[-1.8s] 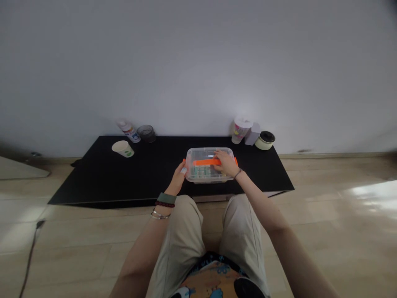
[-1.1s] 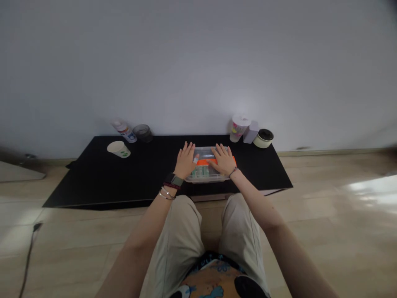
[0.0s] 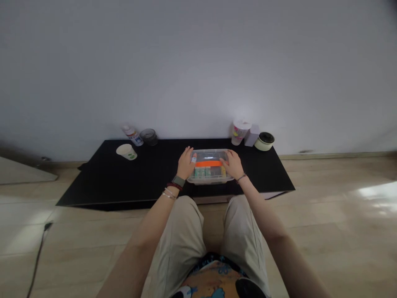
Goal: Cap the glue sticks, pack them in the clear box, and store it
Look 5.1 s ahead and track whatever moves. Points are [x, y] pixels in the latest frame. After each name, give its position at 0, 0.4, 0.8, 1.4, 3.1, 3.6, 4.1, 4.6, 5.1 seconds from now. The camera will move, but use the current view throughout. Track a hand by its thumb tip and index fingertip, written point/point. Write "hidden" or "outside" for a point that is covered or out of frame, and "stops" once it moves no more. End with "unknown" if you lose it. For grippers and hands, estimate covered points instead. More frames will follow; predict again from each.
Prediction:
white cabinet drawer: [231, 199] [231, 199] [231, 199] [231, 199] hidden hidden [240, 227] [240, 249] [239, 250]
left hand: [197, 155]/[195, 149] [188, 162]/[185, 160] [193, 165]/[184, 155] [191, 165]/[185, 155] [198, 197]/[203, 191] [200, 208]/[206, 202] [203, 230]/[208, 222] [207, 255]/[209, 252] [208, 256]/[209, 251]
right hand: [221, 159]/[222, 152] [230, 159]/[231, 159] [229, 160]/[232, 155] [229, 159]/[231, 154] unknown

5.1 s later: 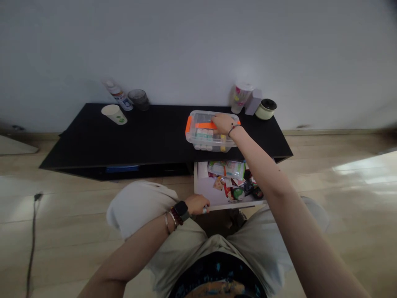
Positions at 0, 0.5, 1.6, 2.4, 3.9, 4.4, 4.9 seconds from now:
clear plastic box with orange latches: [212, 135] [242, 155] [225, 188] [219, 190] hidden hidden hidden
clear lid with orange handle: [213, 127] [243, 147] [225, 184] [219, 187] hidden hidden hidden
white cabinet drawer: [238, 204] [244, 205] [243, 204] [243, 202] [246, 171] [243, 166] [242, 164]
left hand: [208, 212]/[209, 209] [208, 212]/[207, 210] [208, 212]/[205, 210] [210, 217]/[209, 211] [204, 171]/[206, 156] [201, 163]/[205, 157] [201, 162]/[205, 157]
right hand: [213, 131]/[213, 123] [243, 153]/[241, 145] [227, 189]/[223, 183] [220, 191]/[216, 185] [220, 171]/[219, 158] [222, 162]/[218, 157] [222, 161]/[218, 156]

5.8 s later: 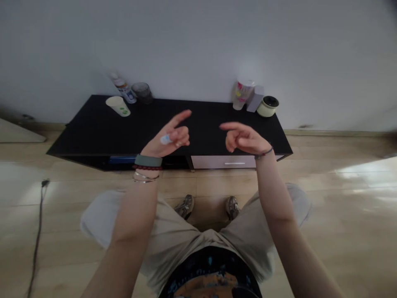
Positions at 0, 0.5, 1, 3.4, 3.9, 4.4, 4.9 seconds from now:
white cabinet drawer: [236, 161] [236, 161] [236, 161] [236, 161] [236, 162] [237, 164] [236, 177]
left hand: [183, 130]/[189, 115] [178, 128]/[177, 115] [178, 128]/[177, 116] [214, 205]/[217, 210] [213, 210]/[218, 208] [207, 213]/[212, 212] [207, 211]/[210, 209]
right hand: [234, 141]/[220, 127] [232, 128]/[238, 113] [233, 130]/[238, 116] [213, 175]/[216, 179] [229, 164]/[230, 166] [225, 166]/[225, 166] [210, 176]/[210, 178]

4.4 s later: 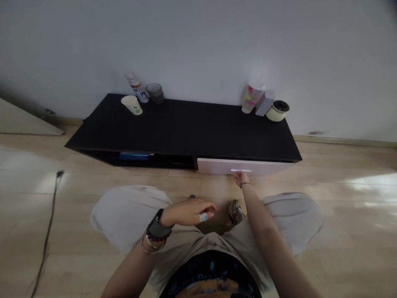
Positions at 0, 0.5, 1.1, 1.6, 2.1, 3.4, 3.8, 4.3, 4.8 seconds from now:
clear plastic box with orange latches: hidden [222, 168] [222, 175] [222, 178] [233, 164] [219, 130] stops
clear lid with orange handle: hidden [222, 165] [222, 173] [223, 174] [233, 157] [219, 124] stops
white cabinet drawer: [243, 167] [242, 180] [241, 194] [241, 194] [240, 196] [238, 164] stops
left hand: [213, 215]/[218, 214] [213, 213]/[215, 211] [212, 219]/[213, 218] [214, 217]/[216, 211] [215, 204]/[216, 196] [191, 120]/[191, 120] [196, 123]/[197, 121] stops
right hand: [231, 168]/[231, 168] [216, 178]/[216, 180] [224, 174]/[220, 171] [217, 175]/[221, 171] [227, 159]/[230, 152] [220, 126]/[217, 115] [236, 118]/[238, 113] [247, 122]/[245, 123] [219, 125]/[220, 121]

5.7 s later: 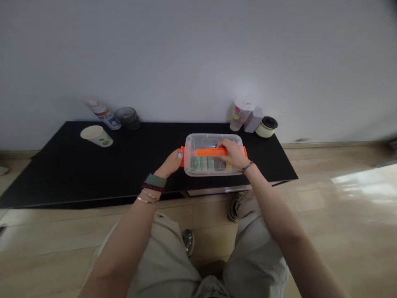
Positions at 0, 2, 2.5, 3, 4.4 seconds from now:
clear plastic box with orange latches: [213, 158] hidden [184, 150] [183, 148] [168, 141]
clear lid with orange handle: [215, 152] [257, 155] stops
green and white glue stick: hidden [194, 151] [193, 151] [192, 150] [206, 177]
small white glue cap: hidden [192, 146] hidden hidden [231, 152]
right hand: [212, 154]/[217, 151] [252, 145]/[253, 142] unknown

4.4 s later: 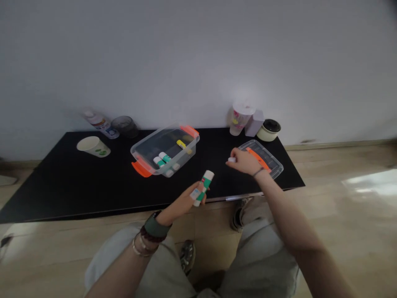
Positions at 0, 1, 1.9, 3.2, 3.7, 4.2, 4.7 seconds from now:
green and white glue stick: [203, 188] [218, 162] [221, 163] stops
green and white glue stick: [167, 159] [167, 159] hidden [201, 205] [194, 180] [204, 166] [193, 158]
small white glue cap: [163, 155] [163, 155] hidden [211, 190] [234, 165] [238, 166] [237, 169]
left hand: [202, 186]/[205, 195] [192, 180]/[194, 173] [174, 177]/[173, 166] [211, 198]/[208, 208] [196, 184]/[195, 181] [202, 171]/[201, 166] [195, 181]/[195, 174]
right hand: [233, 159]/[236, 158] [216, 159]/[218, 151] unknown

